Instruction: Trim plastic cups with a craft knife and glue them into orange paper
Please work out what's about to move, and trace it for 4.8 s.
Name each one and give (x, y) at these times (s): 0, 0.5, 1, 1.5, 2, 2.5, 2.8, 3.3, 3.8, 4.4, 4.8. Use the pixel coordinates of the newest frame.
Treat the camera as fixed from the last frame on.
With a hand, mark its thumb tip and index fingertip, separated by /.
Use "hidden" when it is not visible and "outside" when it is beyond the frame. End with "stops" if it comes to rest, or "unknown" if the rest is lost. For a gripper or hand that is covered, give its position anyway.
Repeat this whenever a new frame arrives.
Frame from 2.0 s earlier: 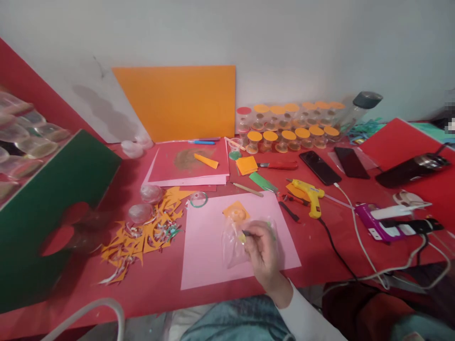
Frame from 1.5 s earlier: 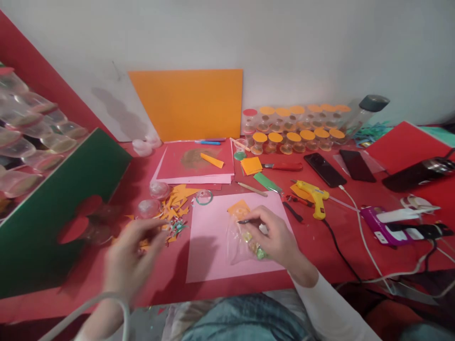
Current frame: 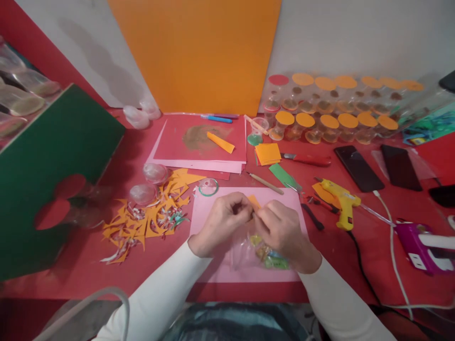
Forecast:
small dark wrapped candy: (253, 212) (253, 210) (254, 211) (257, 205) (252, 205) (255, 207) (252, 201) (254, 203) (257, 207) (250, 200) (257, 202)
left hand: (248, 211)/(248, 215) (258, 204)/(250, 210) (255, 210)/(251, 211) (253, 205)/(250, 205) (242, 206)/(249, 209) (250, 203)/(250, 207) (242, 199)/(244, 204) (244, 204)/(248, 210) (248, 206)/(251, 212) (244, 197)/(248, 201) (248, 203)/(254, 202)
right hand: (259, 212)/(260, 228) (256, 213)/(257, 216) (259, 212)/(263, 216) (259, 206)/(263, 213) (258, 208)/(258, 218) (261, 210)/(260, 223) (255, 204)/(256, 211) (257, 205)/(258, 217) (260, 207)/(266, 225) (258, 202)/(256, 212) (263, 205)/(258, 214)

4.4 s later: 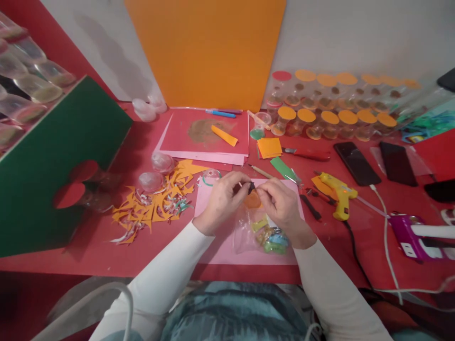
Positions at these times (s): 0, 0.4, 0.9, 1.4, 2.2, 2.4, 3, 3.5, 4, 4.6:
small dark wrapped candy: (251, 188) (257, 189) (246, 182) (236, 174) (240, 176) (245, 180) (242, 181) (242, 189) (247, 192) (252, 196)
red and black scissors: (309, 197) (309, 197) (305, 195) (305, 184) (264, 195) (265, 196) (263, 198) (267, 204) (276, 205) (324, 207)
left hand: (245, 185)/(249, 189) (249, 191)/(254, 190) (247, 184)/(250, 181) (239, 177)/(236, 174) (245, 183)/(238, 180) (248, 188)/(240, 182) (250, 190)/(243, 178) (253, 198)/(248, 189) (256, 200)/(246, 196) (264, 203)/(252, 200)
right hand: (259, 189)/(256, 198) (263, 192)/(258, 200) (303, 203)/(311, 188) (304, 200)/(301, 179) (268, 209)/(258, 188) (267, 209)/(256, 188) (269, 213)/(252, 191) (277, 218)/(253, 197) (285, 220)/(263, 201) (315, 214)/(331, 195)

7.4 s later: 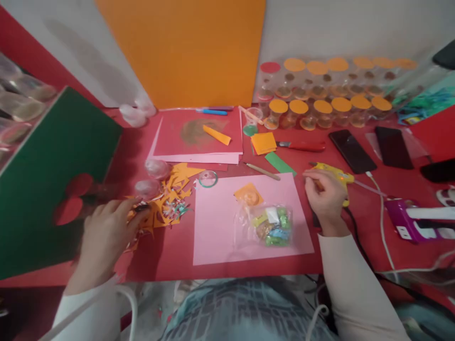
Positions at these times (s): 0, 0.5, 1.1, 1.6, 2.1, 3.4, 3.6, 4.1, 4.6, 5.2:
clear plastic bag of candies: (266, 225) (266, 225) (269, 220) (269, 227) (264, 227) (265, 232) (264, 231) (261, 232) (290, 231) (275, 227)
pair of gold and black wrapped candies: hidden hidden hidden hidden hidden hidden hidden (250, 232) (192, 227) (185, 233)
left hand: (142, 204)/(137, 205) (216, 223)/(226, 225) (259, 223)/(249, 226) (267, 225)/(260, 226) (263, 227)/(263, 230) (266, 247)/(260, 240) (264, 246)/(262, 241) (256, 232)/(260, 235) (191, 228)/(196, 231) (247, 245)/(238, 204)
right hand: (310, 176)/(302, 178) (308, 179)/(303, 178) (315, 179)/(306, 180) (290, 224)/(287, 204) (288, 213)/(285, 207) (282, 220)/(283, 217) (281, 221)/(283, 217) (277, 228)/(273, 208) (315, 226)/(296, 213) (285, 219)/(288, 211)

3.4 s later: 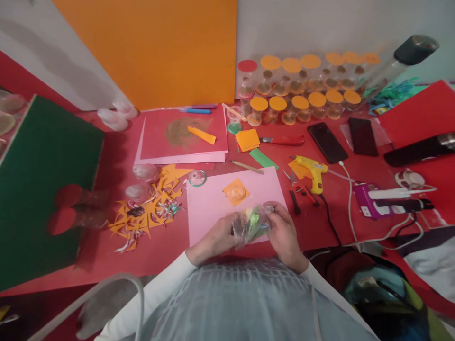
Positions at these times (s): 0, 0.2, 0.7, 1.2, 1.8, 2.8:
clear plastic bag of candies: (252, 224) (251, 223) (247, 224) (272, 221) (260, 218) (283, 227)
pair of gold and black wrapped candies: hidden hidden (233, 226) (183, 227) (179, 230) (179, 230)
left hand: (251, 237)/(246, 231) (249, 236)/(248, 232) (240, 225)/(244, 228) (183, 228)/(188, 229) (232, 238)/(224, 202) (281, 234)/(279, 230)
right hand: (264, 212)/(266, 209) (264, 213)/(265, 210) (258, 221)/(255, 203) (289, 216)/(275, 206) (266, 212)/(269, 205) (288, 227)/(286, 239)

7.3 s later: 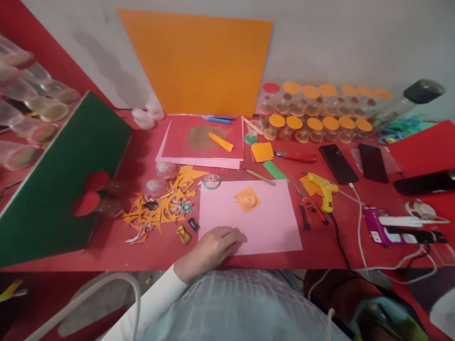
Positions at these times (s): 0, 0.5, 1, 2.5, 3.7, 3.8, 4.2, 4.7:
clear plastic cup with orange paper square: (247, 200) (247, 200) (247, 208) (242, 209) (242, 196) (239, 197) (239, 193) (248, 193)
left hand: (239, 243)/(245, 243) (239, 220)/(241, 212) (244, 212)/(248, 204) (188, 228)/(192, 221) (243, 204)/(242, 190) (244, 203)/(241, 193) (241, 202)/(237, 183) (235, 192)/(233, 186)

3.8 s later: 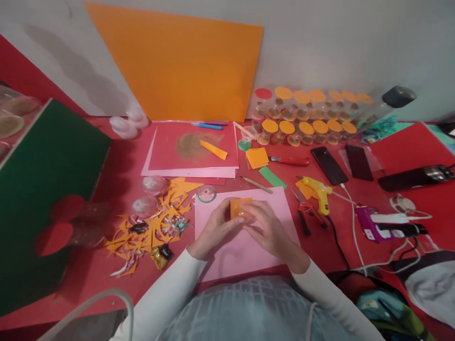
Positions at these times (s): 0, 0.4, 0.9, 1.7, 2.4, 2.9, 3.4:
clear plastic cup with orange paper square: (241, 210) (240, 205) (250, 204) (269, 206) (269, 208) (260, 193) (254, 205)
left hand: (247, 218)/(242, 205) (244, 217)/(236, 195) (236, 205)/(233, 198) (237, 210)/(238, 193) (238, 215)/(242, 206) (245, 219)/(249, 212) (256, 224)/(235, 189)
right hand: (246, 221)/(239, 207) (239, 212)/(240, 197) (251, 211)/(246, 193) (290, 209)/(260, 199) (274, 200)/(256, 193) (268, 187)/(258, 176) (258, 205)/(250, 190)

